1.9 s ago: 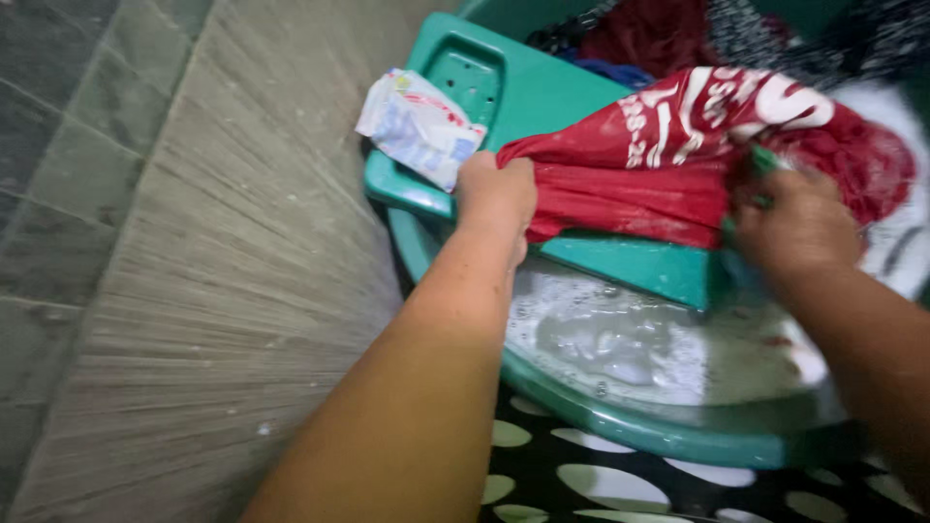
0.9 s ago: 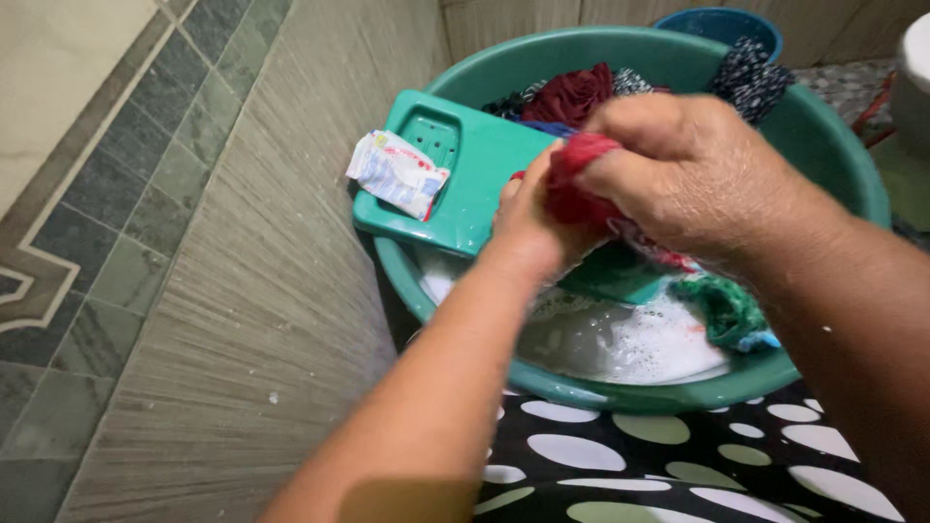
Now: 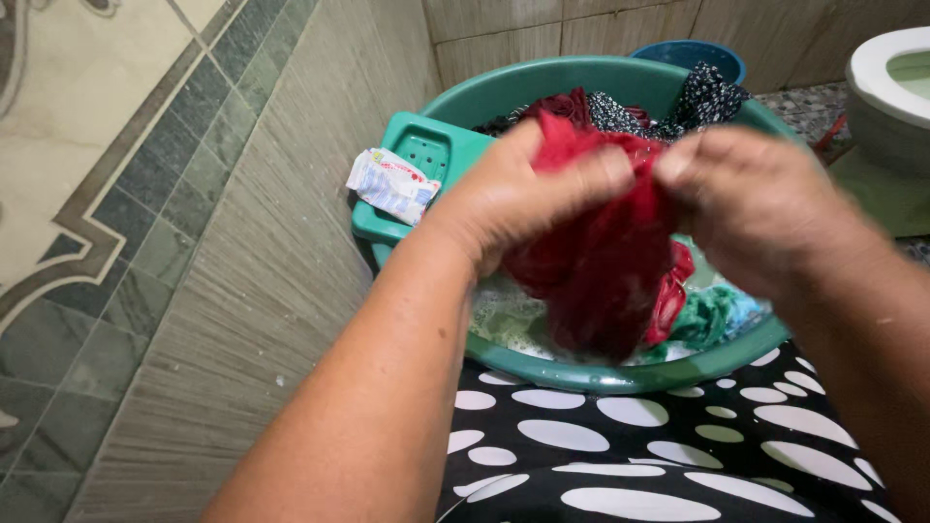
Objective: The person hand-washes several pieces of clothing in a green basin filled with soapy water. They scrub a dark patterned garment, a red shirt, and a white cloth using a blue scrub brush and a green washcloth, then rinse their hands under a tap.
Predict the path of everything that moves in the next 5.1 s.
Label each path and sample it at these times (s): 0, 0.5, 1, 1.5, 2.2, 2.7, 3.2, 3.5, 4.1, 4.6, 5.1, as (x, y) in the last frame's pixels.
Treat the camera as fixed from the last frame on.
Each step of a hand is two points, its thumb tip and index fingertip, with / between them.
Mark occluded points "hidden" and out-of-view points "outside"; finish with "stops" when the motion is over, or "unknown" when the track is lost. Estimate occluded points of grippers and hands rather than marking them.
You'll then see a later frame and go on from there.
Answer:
red shirt with white lettering: (603, 232) (578, 270) (643, 243) (573, 256) (610, 291) (590, 260) (602, 230) (583, 222) (597, 280) (601, 264) (599, 200)
left hand: (603, 172)/(596, 158) (569, 170)/(581, 168) (619, 274)/(625, 229) (559, 140)/(589, 157) (572, 161)/(605, 185) (564, 121)/(616, 174) (637, 243)/(623, 253) (544, 108)/(578, 118) (618, 145)/(646, 157) (577, 145)/(623, 179) (662, 247)/(652, 251)
right hand: (671, 160)/(661, 172) (639, 203)/(639, 180) (723, 107)/(698, 105) (589, 296)/(584, 274) (580, 117)/(588, 177) (594, 185)/(606, 169) (628, 142)/(618, 141) (622, 231)/(609, 238) (588, 153)/(592, 152) (608, 184)/(628, 181) (651, 74)/(641, 73)

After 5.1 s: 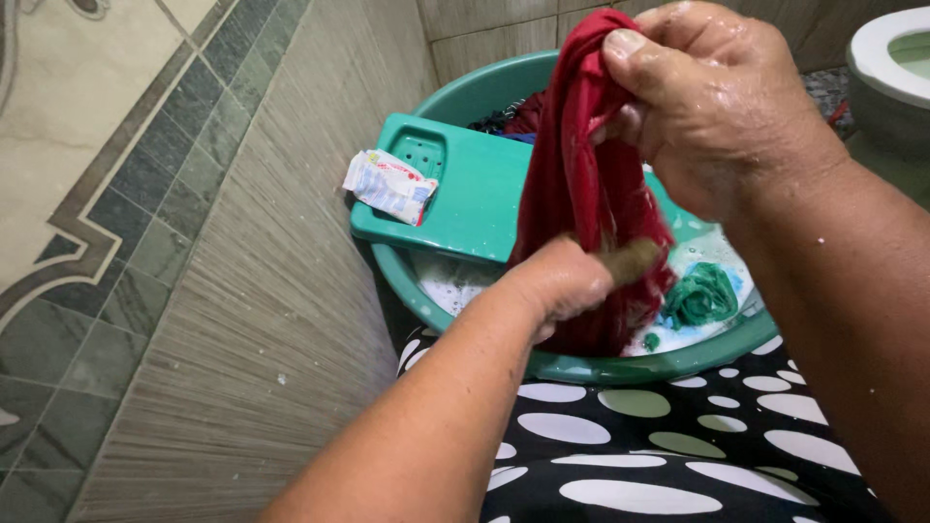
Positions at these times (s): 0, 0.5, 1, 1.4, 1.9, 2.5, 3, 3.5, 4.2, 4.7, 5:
red shirt with white lettering: (589, 189) (570, 167) (599, 243) (600, 256) (613, 196) (607, 201) (649, 147) (617, 172) (666, 172) (634, 196) (620, 203)
left hand: (655, 232)/(646, 237) outside (575, 162)/(616, 164) (616, 161)/(624, 172) (645, 290)/(618, 185) (604, 142)/(629, 115) (536, 154)/(574, 136) (520, 112)/(551, 117) (634, 100)/(622, 107) (610, 144)/(631, 167) (578, 134)/(584, 149)
right hand: (631, 59)/(621, 59) (629, 231)/(615, 198) (559, 141)/(578, 163) (590, 176)/(612, 192) (658, 54)/(663, 64) (592, 294)/(603, 176) (702, 124)/(700, 98) (617, 193)/(611, 174) (713, 76)/(676, 88) (683, 102)/(660, 109) (654, 107)/(615, 126)

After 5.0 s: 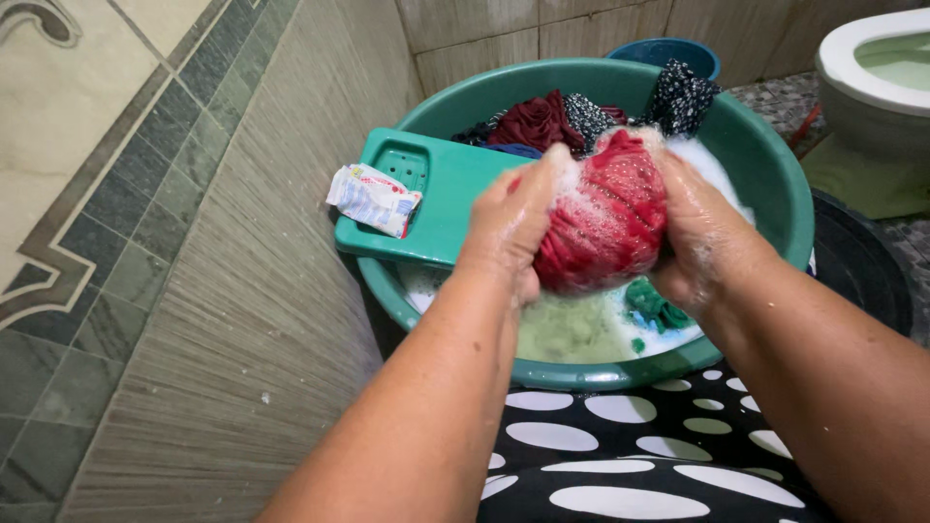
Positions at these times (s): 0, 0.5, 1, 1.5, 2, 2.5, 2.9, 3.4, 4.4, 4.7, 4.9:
red shirt with white lettering: (603, 215) (621, 192) (602, 191) (601, 216) (754, 156) (755, 218) (757, 260) stops
left hand: (562, 146)/(569, 160) (574, 125)/(581, 125) (545, 137)/(566, 147) (555, 158)/(574, 177) (628, 87)/(600, 103) (676, 163)/(661, 183) (717, 165)/(695, 182) (656, 153)/(671, 207) (581, 175)/(587, 198) (642, 132)/(647, 162) (736, 77)/(738, 113)
right hand: (634, 121)/(597, 139) (648, 107)/(633, 112) (612, 120)/(606, 116) (625, 148)/(615, 142) (856, 125)/(796, 116) unknown

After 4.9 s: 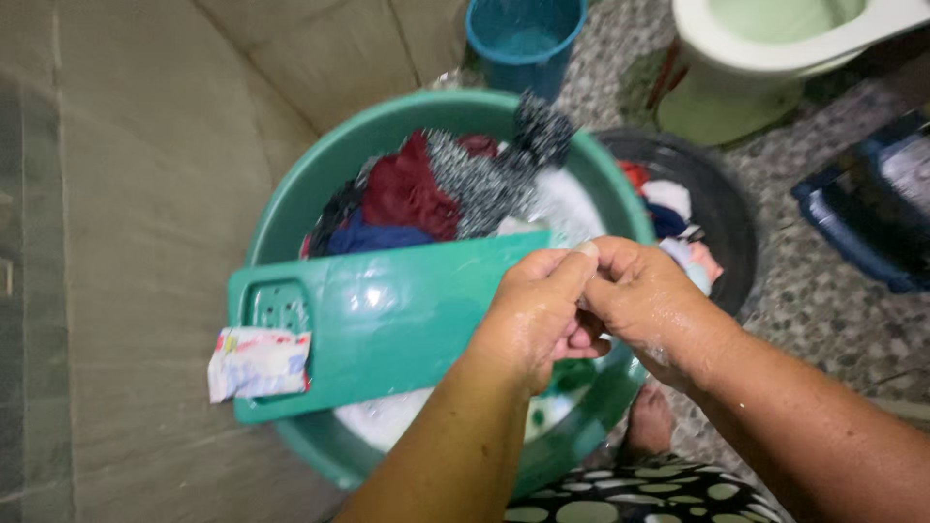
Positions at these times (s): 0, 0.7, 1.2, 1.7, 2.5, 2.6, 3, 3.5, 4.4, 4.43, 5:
left hand: (587, 250)/(598, 269) outside outside outside outside outside outside outside outside outside outside
right hand: (567, 279)/(561, 285) outside/(925, 244) outside/(915, 144) outside outside outside outside outside outside outside outside

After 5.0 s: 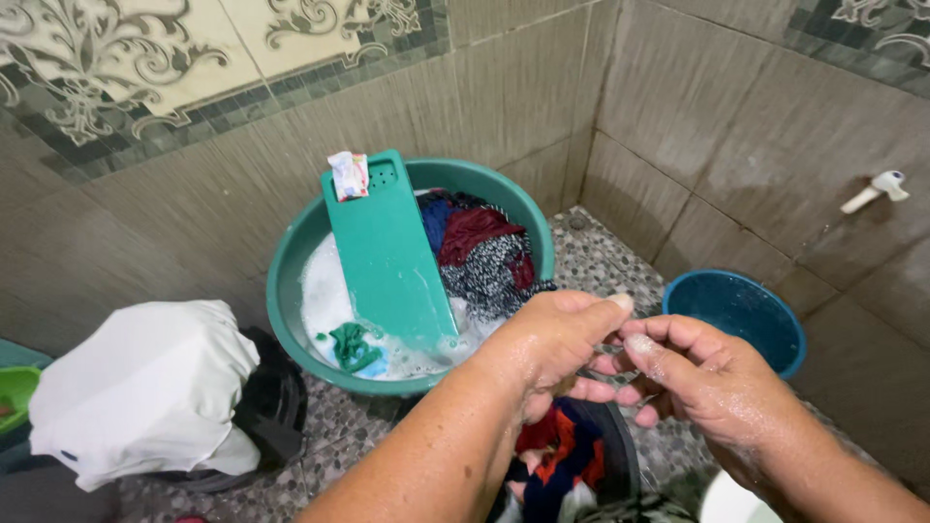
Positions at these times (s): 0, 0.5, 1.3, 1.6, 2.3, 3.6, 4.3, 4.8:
white plastic tap: (881, 187) (881, 187) (881, 187) (881, 187) (872, 191) (878, 127) hidden hidden
left hand: (627, 302)/(634, 333) (655, 261)/(660, 293) (747, 144)/(743, 170) (803, 108)/(797, 129) (818, 152)/(803, 174) (747, 159)/(746, 185) (442, 277)/(463, 295) (300, 390)/(345, 386)
right hand: (637, 336)/(615, 344) (663, 300)/(642, 304) (744, 177)/(730, 184) (807, 124)/(798, 129) (854, 192)/(854, 196) (739, 181)/(732, 180) (457, 300)/(426, 295) (329, 400)/(309, 388)

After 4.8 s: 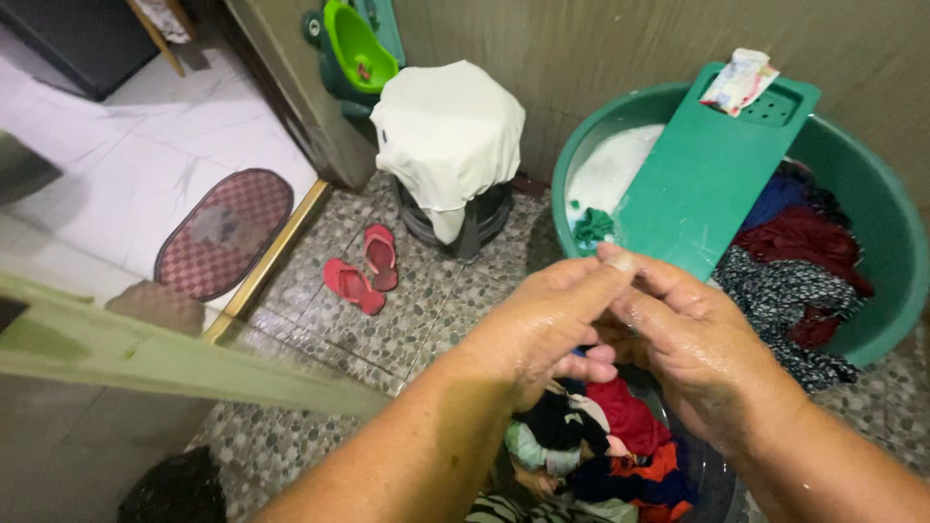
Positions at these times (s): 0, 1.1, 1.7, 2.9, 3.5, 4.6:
left hand: (625, 263)/(640, 290) (776, 309)/(765, 337) (698, 198)/(694, 233) (702, 59)/(694, 92) (726, 55)/(712, 86) (636, 142)/(623, 155)
right hand: (623, 290)/(599, 258) (751, 312)/(736, 290) (681, 207)/(686, 199) (694, 64)/(708, 76) (720, 68)/(725, 81) (630, 142)/(638, 154)

